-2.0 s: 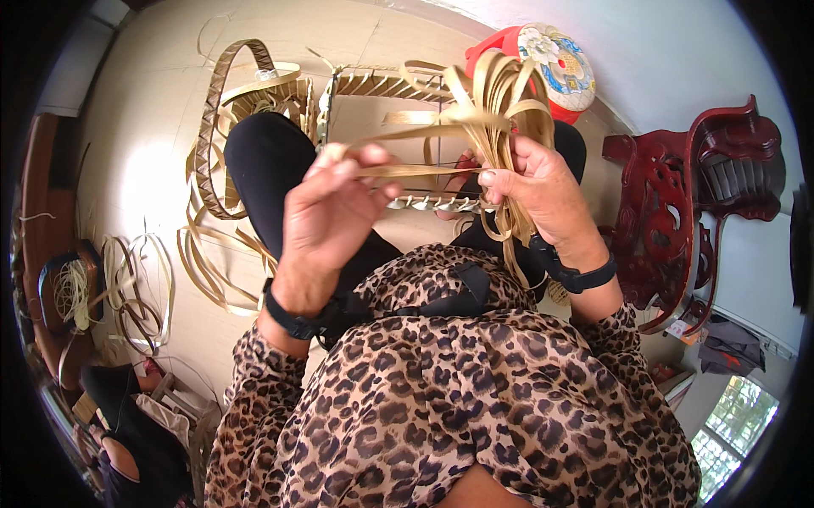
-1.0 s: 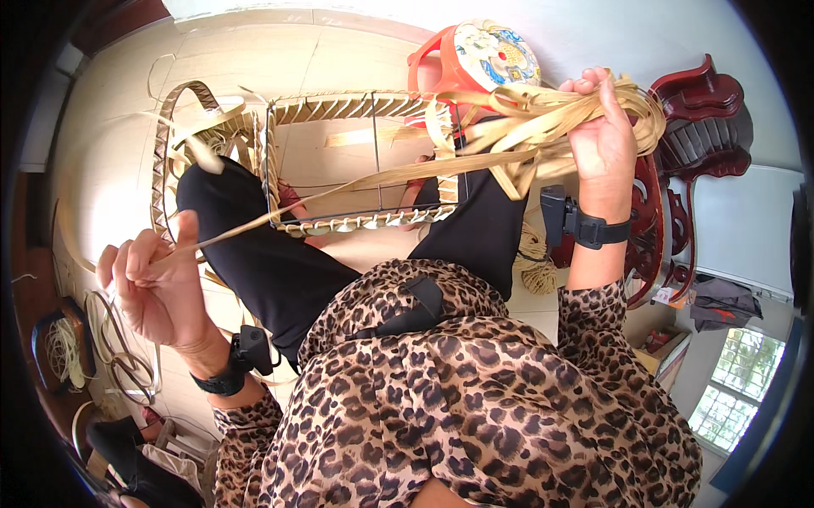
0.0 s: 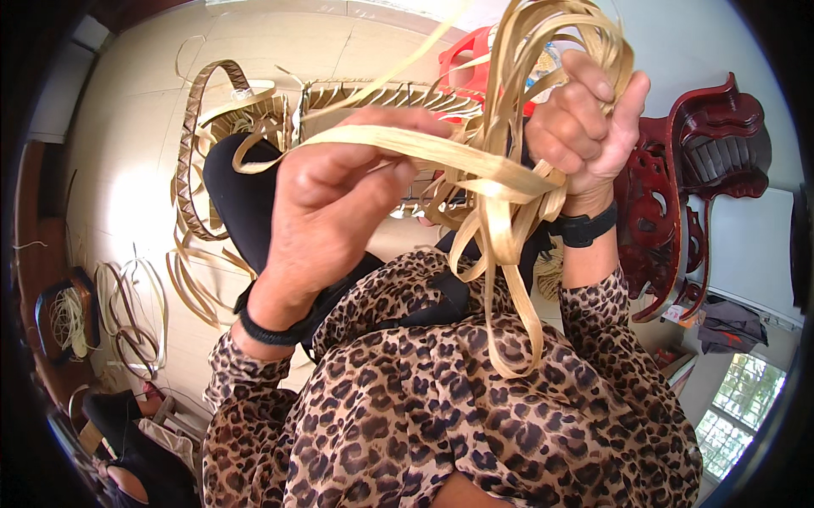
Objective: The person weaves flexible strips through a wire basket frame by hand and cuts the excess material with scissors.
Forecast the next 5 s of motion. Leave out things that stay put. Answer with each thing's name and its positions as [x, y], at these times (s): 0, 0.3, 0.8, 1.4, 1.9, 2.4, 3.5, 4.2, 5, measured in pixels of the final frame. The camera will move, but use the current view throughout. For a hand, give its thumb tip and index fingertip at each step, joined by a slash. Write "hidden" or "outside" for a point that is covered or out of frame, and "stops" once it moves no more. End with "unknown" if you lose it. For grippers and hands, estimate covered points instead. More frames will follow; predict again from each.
bundle of tan weaving strips: [534, 114] [489, 120] [555, 145] [559, 158] [556, 134] [595, 153] [596, 199] [607, 200] [627, 217]
left hand: [413, 158]/[444, 140] [423, 110]/[444, 81] [444, 168]/[449, 168] [466, 228]/[473, 220] [332, 182]/[344, 187] [163, 172]/[162, 132] [413, 210]/[424, 225] [406, 184]/[420, 216] [405, 198]/[417, 222]
right hand: [655, 76]/[619, 88] [551, 73]/[525, 94] [654, 162]/[594, 166] [677, 132]/[643, 139] [656, 105]/[645, 120] [655, 137]/[650, 142] [634, 166]/[625, 162] [655, 182]/[643, 169] [689, 234]/[683, 210]

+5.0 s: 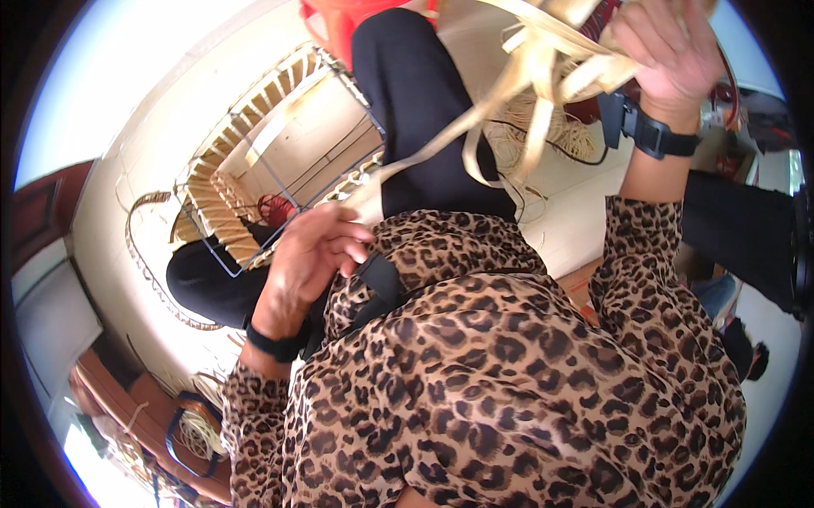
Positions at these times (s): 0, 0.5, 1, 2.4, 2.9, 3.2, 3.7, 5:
bundle of tan weaving strips: [572, 51] [558, 60] [564, 72] [457, 1] [346, 140] [315, 279] [486, 117] [284, 204]
left hand: [329, 195]/[357, 205] [182, 233]/[177, 227] [114, 304]/[106, 294] [178, 290]/[178, 281] [319, 163]/[338, 143] [322, 156]/[342, 114] [248, 162]/[250, 150] [235, 210]/[252, 205]
right hand: [683, 32]/outside [587, 28]/[570, 41] [592, 39]/[586, 46] outside/[455, 15] [343, 216]/[325, 191] [373, 304]/[329, 295] [633, 69]/[602, 88] [321, 253]/[309, 244]

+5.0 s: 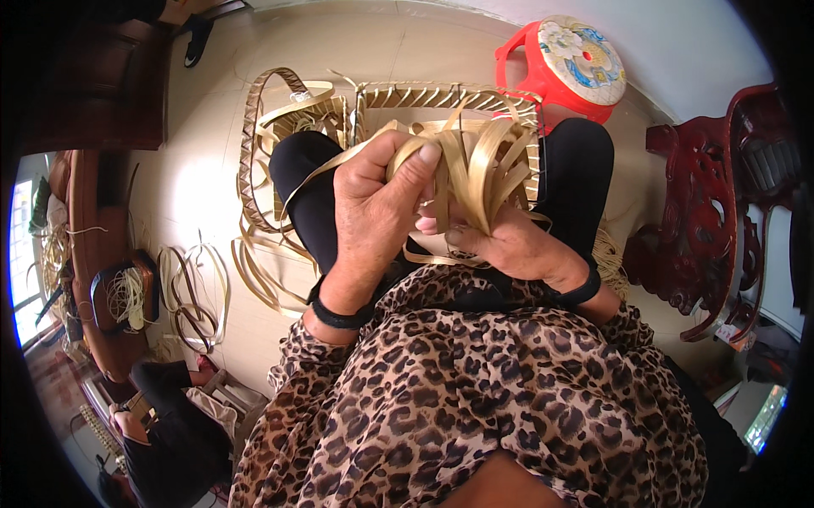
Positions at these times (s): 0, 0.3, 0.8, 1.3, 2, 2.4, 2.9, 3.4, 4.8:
bundle of tan weaving strips: [468, 171] [454, 180] [517, 159] [505, 164] [531, 170] [598, 150] [576, 167] [725, 221] [746, 242]
left hand: [445, 143]/[449, 151] [428, 128]/[428, 121] [484, 218]/[420, 90] [495, 196]/[501, 183] [526, 207]/[522, 178] [470, 137]/[441, 74] [484, 124]/[458, 74] [275, 153]/[270, 129] [434, 179]/[442, 178]
right hand: [455, 225]/[439, 213] [422, 241]/[416, 211] [548, 166]/[544, 210] [550, 177]/[546, 186] [511, 182]/[495, 141] [589, 118]/[582, 100] [556, 160]/[559, 118] [725, 184]/[728, 168] [749, 216]/[754, 203]

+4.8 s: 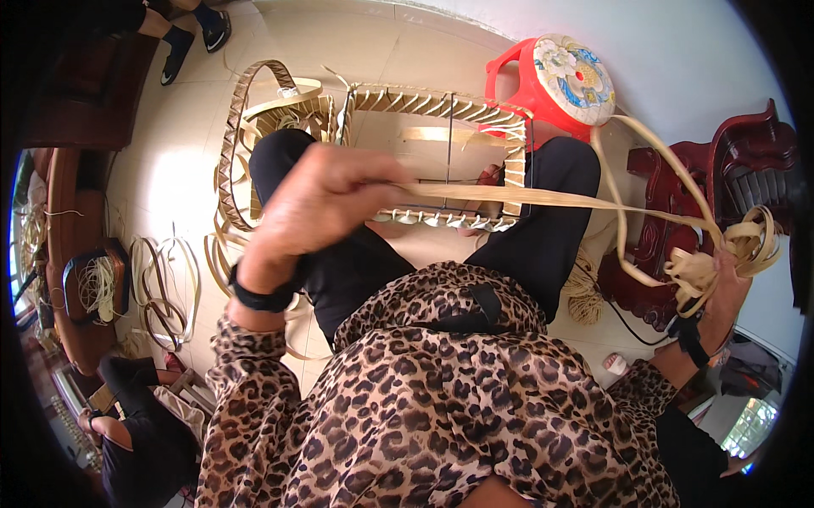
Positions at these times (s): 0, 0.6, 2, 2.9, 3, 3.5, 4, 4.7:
bundle of tan weaving strips: [722, 258] [634, 221] [507, 209] [513, 185] [491, 182] [467, 172] [451, 169] [440, 171]
rectangular wire basket frame: [435, 156] [435, 156] [435, 156] [452, 155] [453, 152] [465, 147] [467, 144] [473, 143]
left hand: [404, 183]/[412, 182] [410, 223]/[414, 220] [464, 226]/[466, 214] [384, 188]/[393, 173] [389, 188]/[397, 170] [399, 191]/[391, 164] [404, 201]/[400, 175] [397, 188]/[405, 190]
right hand: [728, 234]/[733, 221] [629, 207]/[624, 189] [504, 224]/[496, 210] [512, 181]/[504, 175] [482, 176]/[480, 175] [448, 174]/[449, 176] [430, 178]/[428, 179] [421, 180]/[433, 188]

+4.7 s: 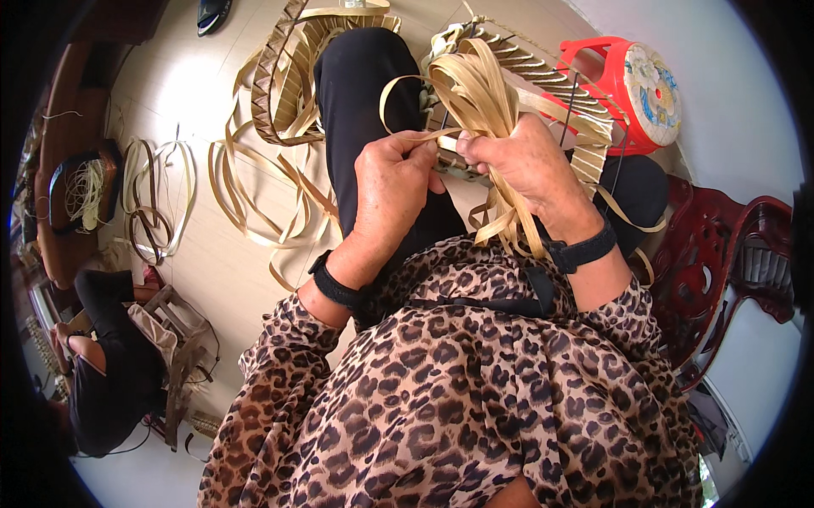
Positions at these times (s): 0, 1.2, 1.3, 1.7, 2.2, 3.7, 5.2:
bundle of tan weaving strips: [490, 127] [501, 120] [500, 119] [498, 122] [504, 123] [498, 117] [472, 127]
left hand: [440, 131]/[446, 135] [438, 119]/[450, 133] [437, 116]/[449, 133] [441, 119]/[452, 136] [447, 120]/[457, 131] [461, 129]/[472, 131] [452, 142]/[463, 132]
right hand: [469, 130]/[477, 143] [479, 119]/[476, 117] [482, 121]/[479, 117] [484, 134]/[486, 121] [487, 134]/[487, 121] [489, 124]/[499, 112] [470, 136]/[478, 119]

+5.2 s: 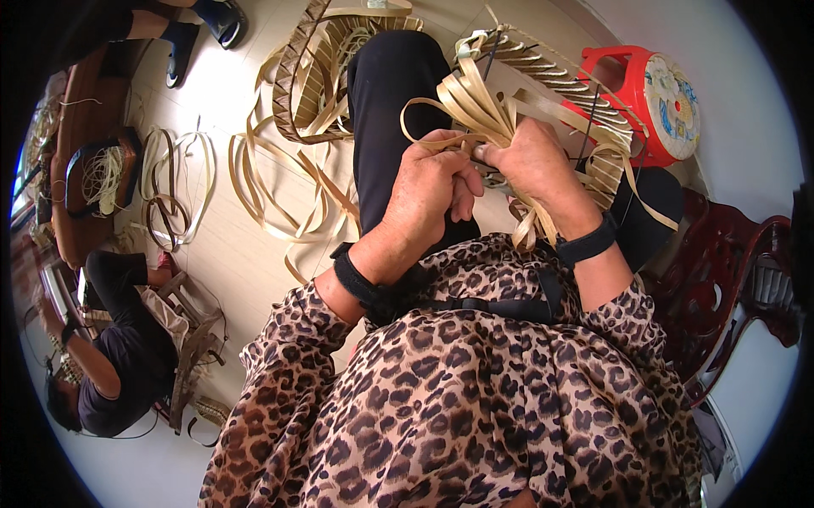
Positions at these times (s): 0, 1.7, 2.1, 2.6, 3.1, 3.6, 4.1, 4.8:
bundle of tan weaving strips: [490, 127] [508, 161] [499, 159] [498, 141] [492, 131] [490, 131] [484, 125] [484, 114]
long loose tan strip: [290, 188] [281, 192] [199, 257] [228, 286] [217, 275] [222, 300] [217, 287] [269, 185]
left hand: [470, 141]/[481, 132] [333, 178]/[303, 164] [220, 212]/[199, 205] [124, 252]/[116, 251] [95, 274]/[91, 275] [112, 329]/[110, 329] [118, 290]/[115, 284] [460, 139]/[469, 126]
right hand: [488, 137]/[496, 120] [504, 173]/[527, 166] [502, 173]/[515, 154] [507, 154]/[520, 153] [501, 151]/[519, 157] [499, 146]/[521, 154] [494, 147]/[517, 154] [489, 138]/[510, 138]

